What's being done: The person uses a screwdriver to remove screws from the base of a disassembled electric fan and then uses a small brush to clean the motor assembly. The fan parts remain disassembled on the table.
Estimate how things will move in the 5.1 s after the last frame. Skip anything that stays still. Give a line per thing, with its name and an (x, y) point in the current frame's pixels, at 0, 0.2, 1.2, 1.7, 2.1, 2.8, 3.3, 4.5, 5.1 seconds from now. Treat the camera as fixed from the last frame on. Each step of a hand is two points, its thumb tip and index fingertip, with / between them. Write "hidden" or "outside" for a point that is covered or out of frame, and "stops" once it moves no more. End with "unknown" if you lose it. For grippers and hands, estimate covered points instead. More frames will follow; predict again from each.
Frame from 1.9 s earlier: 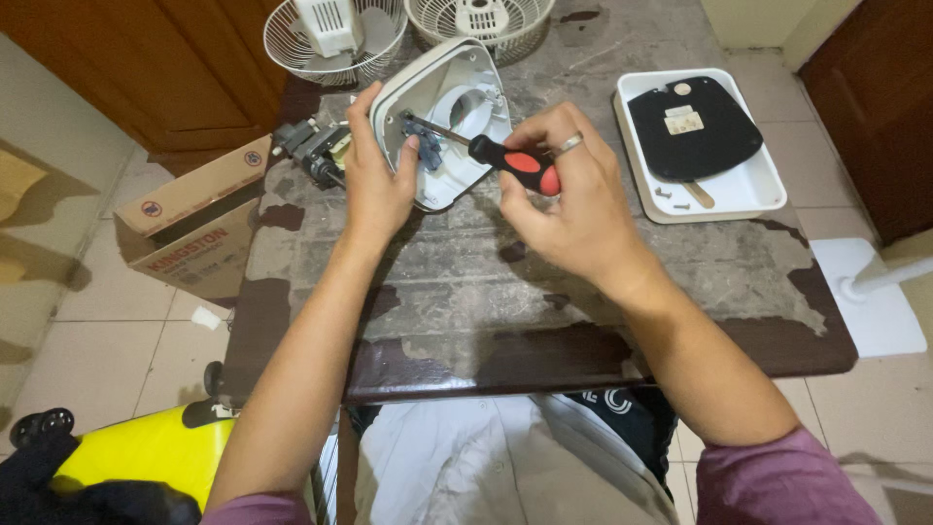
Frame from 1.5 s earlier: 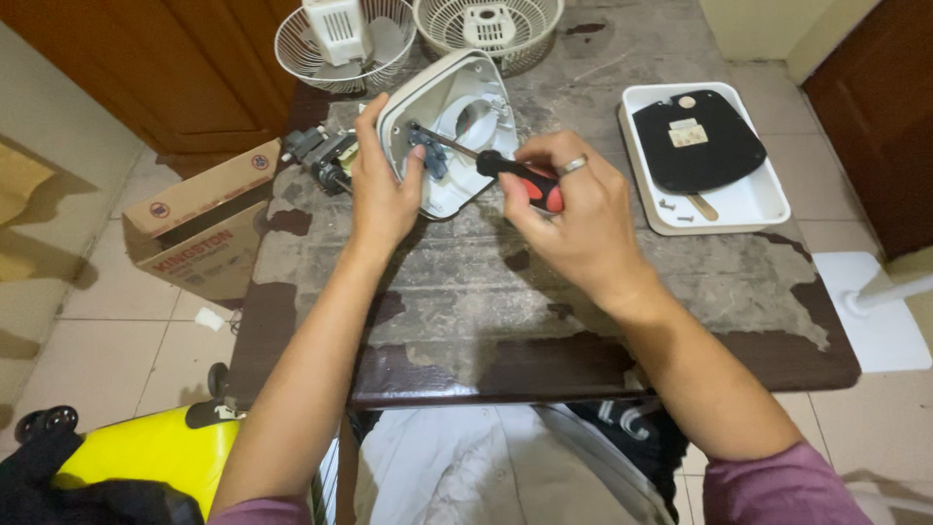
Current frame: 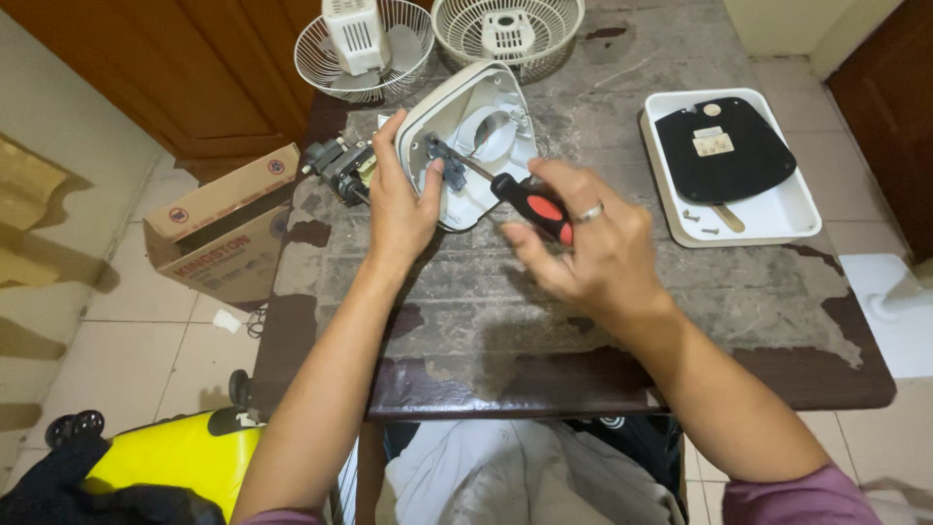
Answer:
red and black screwdriver: (504, 187) (514, 183) (512, 180) (519, 182) (518, 182) (506, 190) (506, 192) (512, 189) (532, 183)
left hand: (435, 162)/(398, 112) (436, 164)/(398, 112) (437, 160)/(401, 109) (438, 162)/(401, 113) (436, 161)/(401, 111) (436, 163)/(396, 109) (442, 164)/(432, 134) (427, 167)/(435, 136) (420, 165)/(437, 140)
right hand: (513, 220)/(540, 171) (538, 196)/(560, 155) (514, 209)/(544, 154) (535, 200)/(558, 166) (529, 214)/(563, 154) (517, 212)/(559, 142) (525, 217)/(554, 149) (524, 202)/(544, 175) (556, 180)/(580, 161)

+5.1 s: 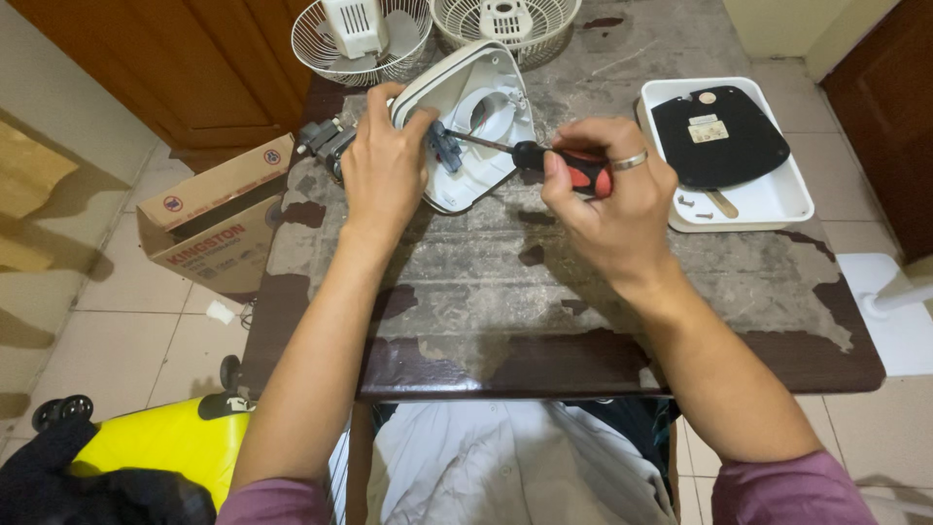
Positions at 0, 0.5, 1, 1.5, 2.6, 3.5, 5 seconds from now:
red and black screwdriver: (526, 156) (536, 167) (500, 187) (509, 173) (729, 182) (709, 180) (559, 173)
white plastic fan base: (465, 125) (464, 126) (462, 115) (468, 114) (497, 127) (497, 127) (490, 118)
small metal screw: hidden hidden hidden (449, 115) (688, 199) (682, 201) hidden
left hand: (413, 144)/(431, 117) (418, 133)/(423, 119) (427, 126)/(423, 113) (444, 126)/(438, 115) (690, 210)/(686, 191) (677, 212)/(682, 192) (468, 162)/(427, 115)
right hand: (550, 153)/(574, 132) (544, 95)/(549, 93) (445, 119)/(452, 115) (458, 119)/(456, 117) (705, 202)/(705, 197) (691, 200)/(700, 182) (584, 177)/(591, 178)

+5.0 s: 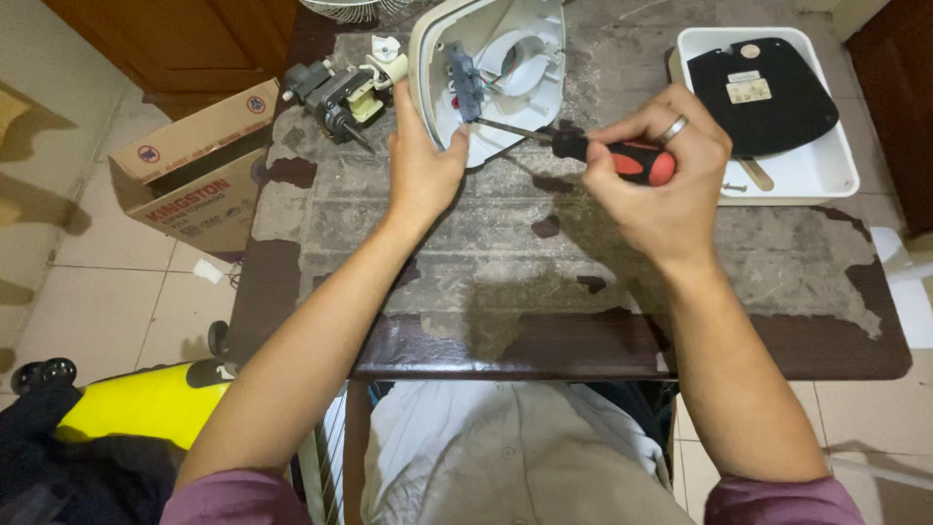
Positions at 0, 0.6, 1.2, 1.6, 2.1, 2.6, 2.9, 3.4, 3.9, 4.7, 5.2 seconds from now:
red and black screwdriver: (567, 144) (559, 149) (555, 150) (563, 150) (557, 139) (555, 133) (557, 144) (540, 157) (546, 155) (550, 150) (548, 145)
white plastic fan base: (488, 76) (489, 78) (488, 67) (485, 64) (483, 64) (477, 60) (488, 68) (481, 64) stops
left hand: (462, 127)/(415, 70) (464, 125)/(420, 71) (460, 121)/(418, 71) (461, 122)/(417, 69) (462, 126)/(418, 72) (458, 125)/(393, 65) (470, 149)/(460, 122) (464, 146)/(467, 125) (458, 147)/(464, 126) stops
right hand: (596, 150)/(605, 151) (583, 159)/(590, 153) (575, 168)/(588, 148) (561, 176)/(573, 145) (565, 162)/(577, 143) (571, 149)/(590, 114) (575, 153)/(589, 127) (551, 168)/(566, 146) (544, 171)/(572, 135) (568, 152)/(587, 121) (566, 157)/(579, 124)

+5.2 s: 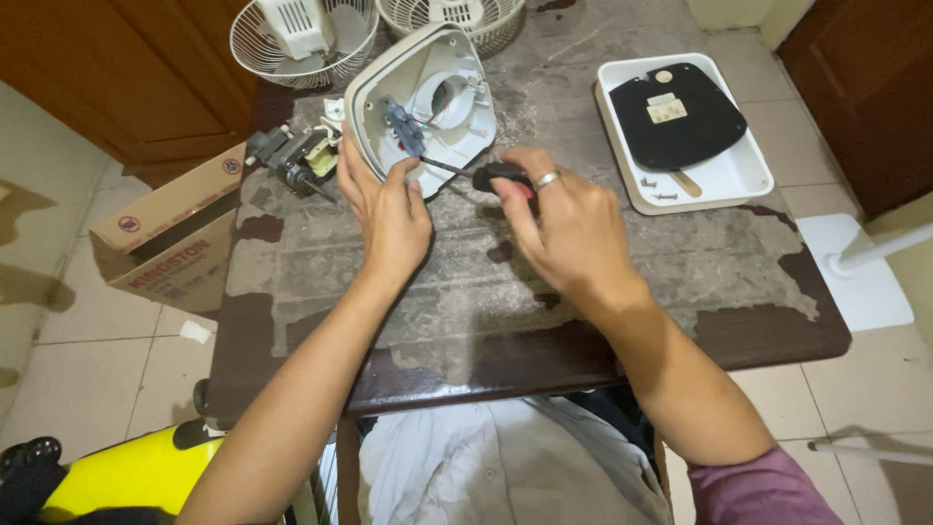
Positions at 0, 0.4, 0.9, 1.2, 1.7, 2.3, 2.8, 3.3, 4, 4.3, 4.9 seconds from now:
red and black screwdriver: (485, 178) (476, 178) (479, 175) (471, 184) (469, 186) (475, 186) (486, 183) (496, 195) (507, 205) (541, 185) (540, 187)
small metal screw: (420, 157) (420, 157) (420, 157) (420, 157) (420, 157) (420, 157) (420, 157) (420, 157) (419, 182) (434, 158) (419, 163)
right hand: (504, 186)/(511, 156) (482, 200)/(497, 158) (494, 182)/(498, 151) (477, 204)/(484, 162) (484, 207)/(482, 161) (490, 206)/(491, 164) (508, 204)/(501, 171) (506, 204)/(518, 190) (527, 229)/(528, 195) (568, 211)/(564, 175) (566, 211)/(559, 179)

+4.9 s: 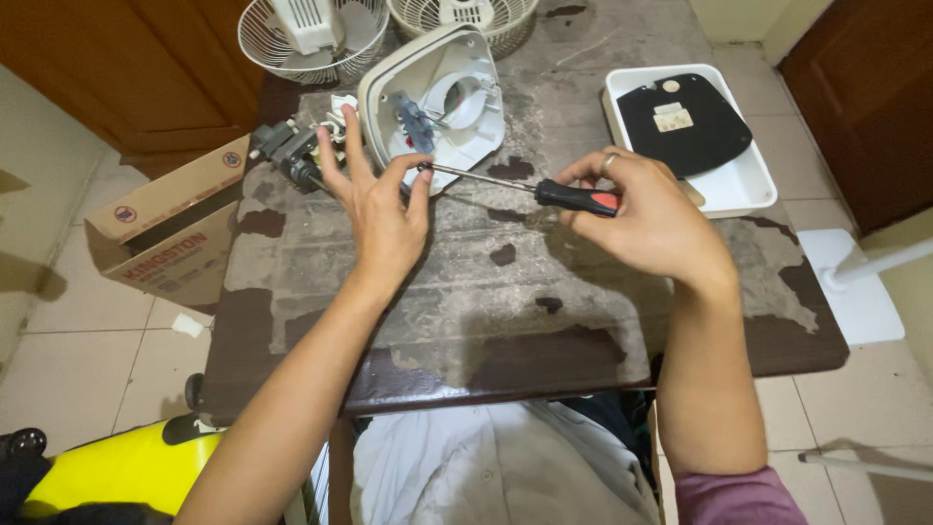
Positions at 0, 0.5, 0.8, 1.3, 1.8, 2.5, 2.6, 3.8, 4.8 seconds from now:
red and black screwdriver: (547, 193) (624, 131) (711, 118) (701, 150) (697, 171) (667, 166) (654, 163) (432, 117) (522, 105)
blue-gray switch assembly: (414, 124) (414, 124) (414, 124) (414, 124) (414, 124) (414, 124) (414, 124) (422, 120) (475, 107)
small metal screw: (423, 165) (437, 151) (514, 165) (642, 189) (650, 195) hidden hidden hidden hidden
left hand: (428, 178)/(427, 167) (440, 168)/(443, 143) (591, 173)/(614, 143) (663, 186)/(671, 144) (644, 193)/(654, 184) (614, 197)/(626, 169) (599, 195)/(610, 164) (410, 155)/(373, 112) (395, 150)/(365, 110)
right hand: (572, 218)/(566, 185) (638, 153)/(619, 141) (662, 150)/(670, 156) (665, 178)/(668, 180) (673, 184)/(684, 179) (642, 181)/(652, 175) (629, 178)/(636, 173) (420, 138)/(440, 104) (495, 112)/(506, 109)

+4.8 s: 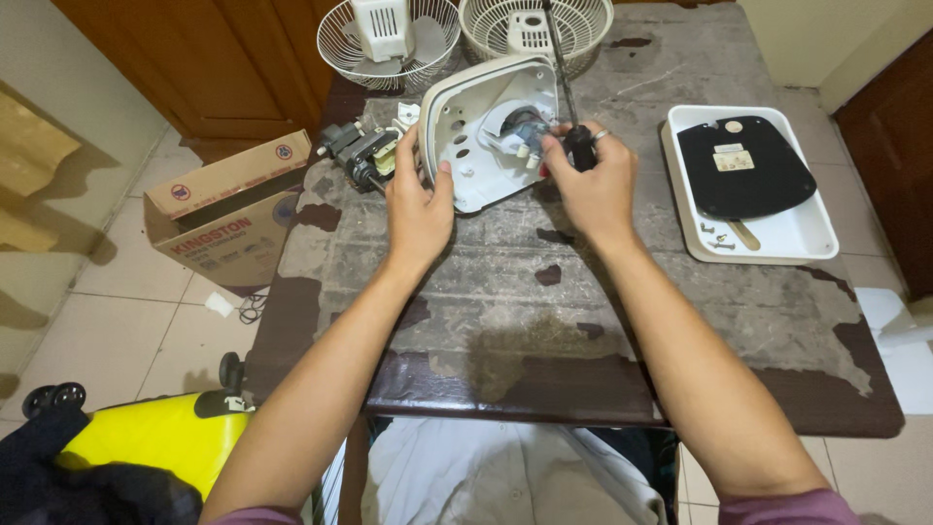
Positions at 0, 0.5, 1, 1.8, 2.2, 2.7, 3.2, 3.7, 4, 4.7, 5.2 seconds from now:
red and black screwdriver: (576, 134) (566, 149) (584, 148) (501, 221) (482, 230) (600, 171) (563, 216) (546, 241) (553, 236) (737, 247) (720, 202)
white plastic fan base: (490, 133) (523, 157) (528, 158) (522, 153) (529, 151) (582, 125) (571, 144) (570, 158) (581, 161) stops
blue-gray switch assembly: (528, 131) (542, 159) (552, 157) (606, 151) stops
fan motor assembly: (363, 153) (363, 153) (363, 153) (362, 145) (368, 147) (372, 146) (371, 142) (389, 141) (404, 138) (426, 141) (426, 141)
left hand: (443, 166)/(419, 124) (482, 189)/(459, 141) (490, 193)/(466, 151) (389, 152)/(338, 114) (383, 154)/(344, 118) (378, 160)/(352, 123) (370, 157)/(364, 116) (382, 150)/(383, 116) (396, 149)/(400, 115) (665, 269)/(690, 223) (708, 277)/(725, 206)
right hand: (548, 139)/(558, 137) (540, 153)/(569, 143) (560, 148)/(576, 142) (468, 226)/(487, 183) (467, 228)/(478, 206) (574, 168)/(591, 157) (548, 220)/(565, 194) (543, 257)/(550, 224) (553, 253)/(561, 220) (739, 281)/(735, 250) (723, 230)/(744, 213)

